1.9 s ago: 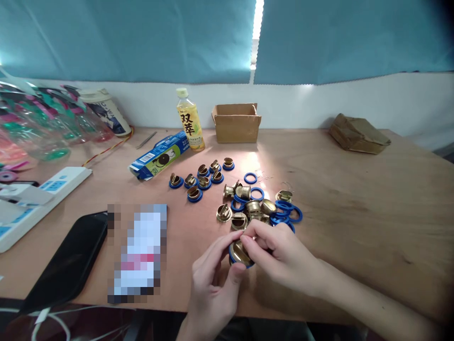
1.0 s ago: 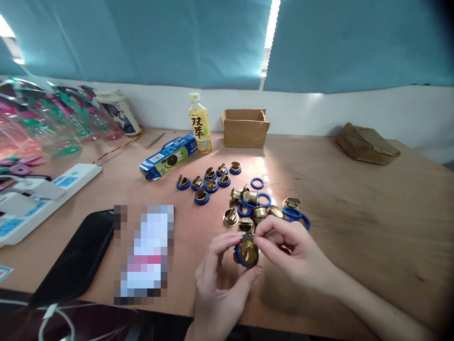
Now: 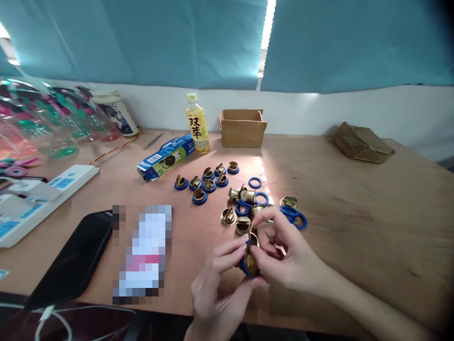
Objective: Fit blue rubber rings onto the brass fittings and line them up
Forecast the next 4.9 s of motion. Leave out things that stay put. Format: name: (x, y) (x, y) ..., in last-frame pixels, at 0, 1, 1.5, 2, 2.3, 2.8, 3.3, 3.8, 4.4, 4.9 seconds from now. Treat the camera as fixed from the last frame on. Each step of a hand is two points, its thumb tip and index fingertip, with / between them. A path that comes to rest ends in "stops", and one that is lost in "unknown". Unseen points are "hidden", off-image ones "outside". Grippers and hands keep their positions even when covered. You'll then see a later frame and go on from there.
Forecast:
brass fitting with blue ring: (250, 261) (195, 217) stops
brass fitting: (258, 212) (258, 212) (258, 212) (248, 233) (241, 237) (226, 227) (233, 238) (250, 239) (248, 236) (252, 243)
blue rubber ring: (255, 183) (255, 183) (255, 183) (255, 183) (255, 183) (256, 182) (243, 234) (250, 239) (248, 235) (253, 242)
left hand: (258, 278)/(245, 254) (200, 215)/(196, 205) (229, 232)/(235, 222) (244, 245)/(244, 223) (238, 246)/(237, 228) (232, 234)/(221, 217) (246, 247)/(230, 224) (247, 252)/(240, 225) (239, 240)/(236, 221) (249, 247)/(245, 228)
right hand: (254, 248)/(252, 229) (296, 193)/(295, 196) (266, 207)/(262, 210) (252, 223)/(254, 235) (259, 214)/(256, 222) (256, 184)/(251, 179) (244, 247)/(232, 232) (245, 267)/(239, 232) (259, 249)/(249, 223) (265, 246)/(242, 232)

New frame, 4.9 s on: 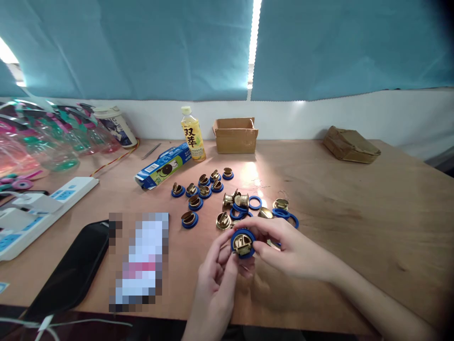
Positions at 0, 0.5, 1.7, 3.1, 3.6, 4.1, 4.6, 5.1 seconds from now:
brass fitting: (243, 244) (243, 242) (247, 252) (224, 247) (226, 246) (229, 249) (235, 251) (235, 250)
blue rubber ring: (243, 243) (243, 241) (246, 251) (224, 249) (226, 247) (228, 249) (235, 251) (233, 250)
left hand: (238, 248)/(236, 231) (238, 248)/(235, 227) (239, 248)/(244, 243) (222, 242)/(228, 235) (233, 246)/(230, 232) (242, 255)/(226, 235) (248, 260)/(231, 239) (243, 259)/(231, 241)
right hand: (255, 247)/(233, 234) (252, 245)/(245, 225) (256, 244)/(236, 239) (253, 188)/(253, 181) (252, 188)/(254, 186) (255, 175)/(257, 177) (250, 227)/(258, 231) (246, 238)/(255, 250)

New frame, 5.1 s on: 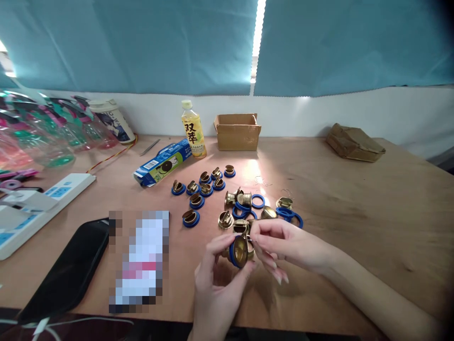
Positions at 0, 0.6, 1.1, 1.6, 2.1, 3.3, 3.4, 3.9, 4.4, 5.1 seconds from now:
brass fitting: (239, 251) (240, 252) (239, 254) (237, 256) (240, 255) (242, 255) (244, 255) (246, 258) (248, 252) (236, 252)
blue rubber ring: (237, 251) (238, 252) (236, 254) (238, 257) (238, 256) (241, 256) (242, 256) (245, 258) (248, 254) (235, 252)
left hand: (248, 260)/(235, 241) (249, 260)/(235, 241) (250, 264)/(236, 245) (248, 264)/(236, 246) (251, 267)/(233, 235) (256, 267)/(232, 237) (257, 269)/(237, 244) (257, 275)/(238, 237) (250, 264)/(243, 239) (234, 260)/(234, 242)
right hand: (253, 239)/(260, 251) (246, 242)/(254, 250) (239, 253)/(250, 256) (237, 255)/(250, 258) (239, 244)/(246, 254) (244, 252)/(248, 239) (246, 252)/(248, 242) (249, 249)/(251, 247) (253, 250)/(258, 248) (249, 229)/(255, 245)

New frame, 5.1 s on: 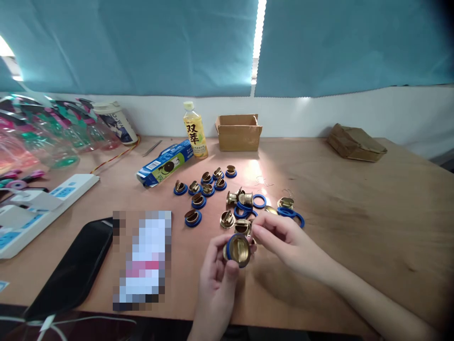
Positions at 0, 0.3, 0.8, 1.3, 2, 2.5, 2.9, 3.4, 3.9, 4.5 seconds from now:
brass fitting: (238, 250) (223, 252) (198, 241) (198, 232) stops
blue rubber ring: (237, 250) (229, 248) (198, 244) (199, 235) stops
brass fitting: (245, 199) (245, 199) (245, 199) (245, 199) (241, 199) (225, 220) (245, 236) (241, 237) (242, 232) (239, 227)
blue rubber ring: (259, 202) (259, 202) (259, 202) (259, 202) (259, 202) (259, 202) (257, 201) (242, 213) (242, 231) (239, 227)
left hand: (236, 258)/(236, 241) (240, 255)/(222, 241) (207, 241)/(199, 227) (235, 245)/(238, 231) (239, 217)/(242, 207) (236, 223)/(222, 212) (256, 243)/(240, 225) (253, 240)/(238, 221) (251, 242)/(236, 217) (234, 234)/(226, 212)
right hand: (251, 228)/(257, 243) (265, 207)/(270, 221) (275, 198)/(279, 210) (269, 194)/(264, 191) (258, 202)/(248, 204) (265, 192)/(260, 191) (259, 196)/(261, 196) (249, 221)/(244, 216) (244, 244)/(242, 239) (242, 239)/(231, 216)

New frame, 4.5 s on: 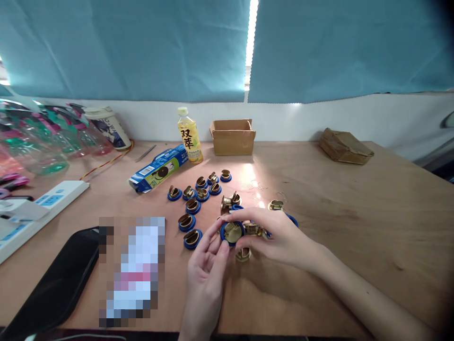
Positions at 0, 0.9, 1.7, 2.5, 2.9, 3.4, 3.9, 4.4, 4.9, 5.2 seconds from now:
brass fitting: (233, 232) (239, 243) (238, 247) (238, 239) (239, 236) (242, 220) (228, 227) (221, 239) (226, 239) (229, 237)
blue rubber ring: (233, 232) (237, 236) (236, 241) (238, 236) (239, 237) (241, 217) (228, 229) (221, 239) (227, 240) (229, 238)
left hand: (228, 240)/(220, 217) (230, 240)/(230, 226) (229, 237)/(233, 233) (233, 238)/(232, 238) (241, 243)/(233, 223) (233, 238)/(228, 220) (225, 235)/(227, 225) (228, 236)/(215, 218) (247, 242)/(230, 223) (250, 240)/(234, 224)
right hand: (235, 245)/(224, 222) (249, 234)/(237, 236) (246, 239)/(248, 248) (248, 229)/(251, 247) (246, 224)/(249, 243) (253, 220)/(259, 230) (244, 234)/(238, 234) (257, 214)/(244, 207) (256, 197)/(257, 192) (252, 198)/(254, 197)

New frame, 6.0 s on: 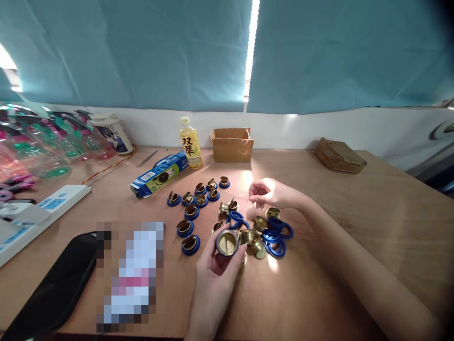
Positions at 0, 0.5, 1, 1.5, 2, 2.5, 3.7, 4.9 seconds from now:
brass fitting: (227, 243) (231, 247) (234, 249) (238, 250) (237, 250) (235, 246) (237, 251) (229, 253)
blue rubber ring: (227, 243) (231, 247) (234, 249) (237, 250) (237, 253) (234, 248) (238, 251) (228, 253)
left hand: (246, 247)/(230, 228) (248, 252)/(234, 231) (248, 254)/(236, 231) (248, 256)/(235, 238) (248, 258)/(226, 237) (242, 259)/(230, 231) (241, 265)/(234, 236) (231, 264)/(229, 244)
right hand: (249, 202)/(252, 202) (256, 209)/(255, 211) (259, 206)/(259, 209) (248, 233)/(250, 238) (248, 235)/(249, 237) (247, 232)/(251, 238) (247, 250)/(250, 248) (236, 261)/(244, 266)

